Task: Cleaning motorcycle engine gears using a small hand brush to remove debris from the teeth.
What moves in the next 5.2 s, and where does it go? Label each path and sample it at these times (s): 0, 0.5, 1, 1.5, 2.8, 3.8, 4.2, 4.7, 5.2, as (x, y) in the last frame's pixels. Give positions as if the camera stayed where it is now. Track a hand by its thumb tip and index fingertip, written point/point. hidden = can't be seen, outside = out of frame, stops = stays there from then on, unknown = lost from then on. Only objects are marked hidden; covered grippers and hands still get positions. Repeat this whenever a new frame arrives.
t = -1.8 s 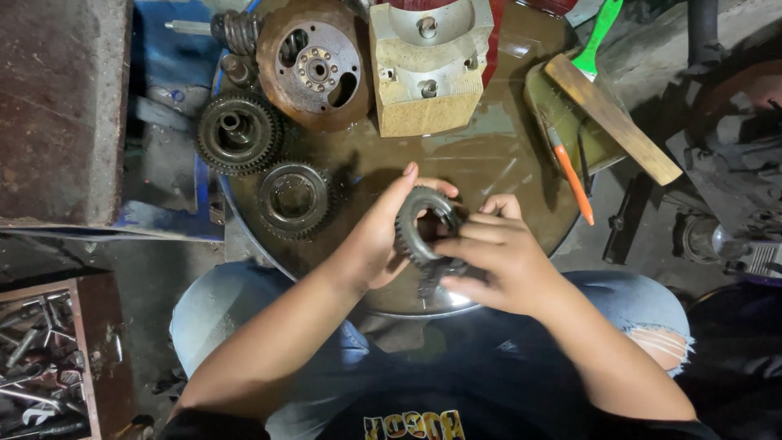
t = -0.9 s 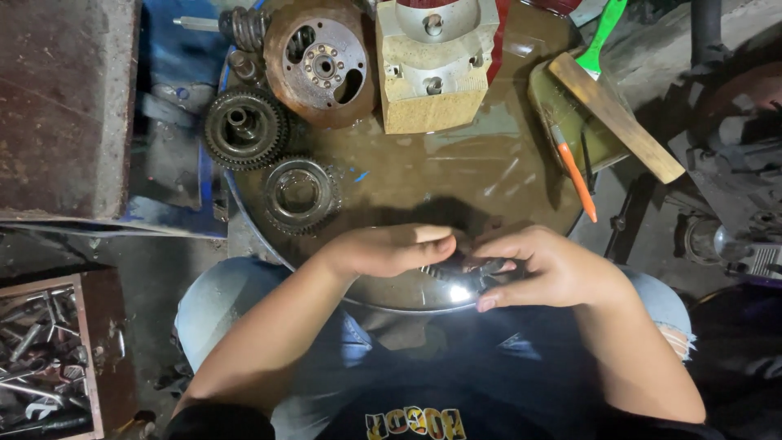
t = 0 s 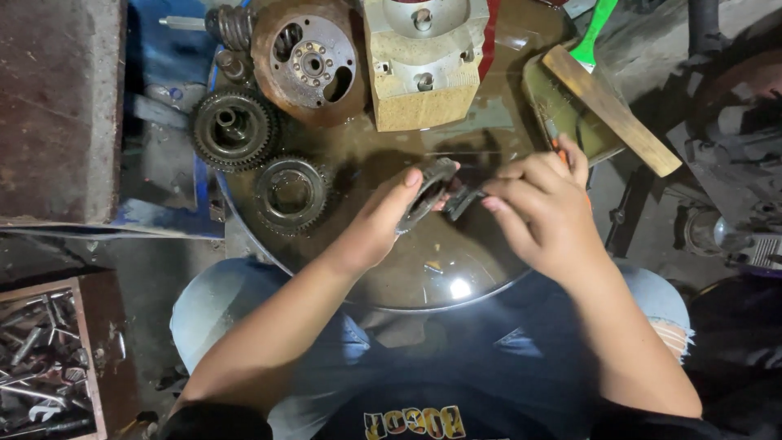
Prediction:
toothed steel ring gear: (426, 194) (439, 207) (438, 209) (437, 209) (424, 198) (437, 187) (438, 185) (437, 186) (432, 195)
small black hand brush: (503, 183) (518, 179) (518, 181) (509, 194) (483, 202) (519, 186) (512, 190) (502, 193) (490, 200)
left hand: (415, 173)/(449, 173) (434, 190)/(461, 179) (433, 188)/(461, 179) (435, 188)/(468, 181) (413, 187)/(448, 161) (436, 193)/(453, 163) (437, 195)/(456, 170) (435, 193)/(453, 171) (426, 188)/(453, 173)
right hand: (484, 203)/(487, 194) (479, 199)/(490, 190) (479, 200)/(485, 194) (465, 208)/(478, 205) (454, 219)/(456, 215) (481, 195)/(490, 199) (472, 202)/(479, 200) (466, 203)/(476, 205) (455, 211)/(466, 209)

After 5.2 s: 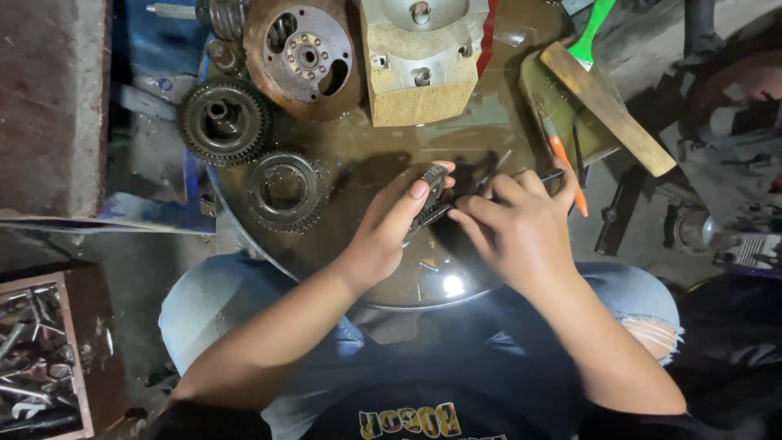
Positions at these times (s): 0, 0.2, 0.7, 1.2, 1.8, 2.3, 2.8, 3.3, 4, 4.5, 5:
small black hand brush: (486, 198) (475, 208) (482, 201) (479, 203) (521, 179) (486, 196) (484, 190) (496, 185) stops
left hand: (422, 186)/(450, 171) (412, 186)/(442, 163) (410, 192)/(446, 159) (415, 192)/(445, 158) (423, 185)/(453, 168) (419, 183)/(443, 163) (409, 183)/(441, 157) (414, 187)/(446, 162) stops
right hand: (451, 209)/(462, 207) (445, 224)/(450, 223) (452, 216)/(458, 216) (451, 219)/(457, 218) (480, 179)/(492, 187) (451, 206)/(462, 208) (458, 203)/(463, 201) (465, 199)/(470, 196) (469, 197)/(478, 192) (464, 201)/(471, 195) (467, 202)/(475, 199)

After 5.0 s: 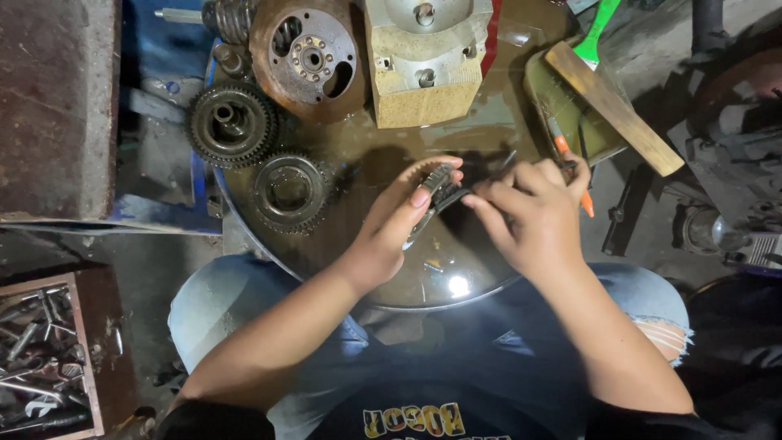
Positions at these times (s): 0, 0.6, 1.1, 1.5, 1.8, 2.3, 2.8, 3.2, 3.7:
toothed steel ring gear: (431, 198) (427, 196) (430, 203) (428, 200) (422, 201) (419, 201) (421, 202) (428, 199) (445, 218)
small black hand brush: (505, 183) (502, 186) (522, 178) (503, 185) (472, 207) (455, 222) (456, 222) (509, 178) (499, 203)
left hand: (425, 192)/(453, 164) (416, 186)/(447, 157) (423, 188)/(457, 163) (417, 183)/(451, 162) (412, 180)/(449, 159) (402, 179)/(444, 159) (405, 186)/(441, 156) (417, 183)/(450, 159) (445, 191)/(475, 185)
right hand: (472, 203)/(480, 200) (468, 201)/(477, 197) (482, 189)/(494, 187) (464, 204)/(476, 199) (439, 233)/(446, 229) (430, 241)/(437, 241) (428, 237)/(434, 243) (472, 192)/(483, 190) (461, 229)/(469, 223)

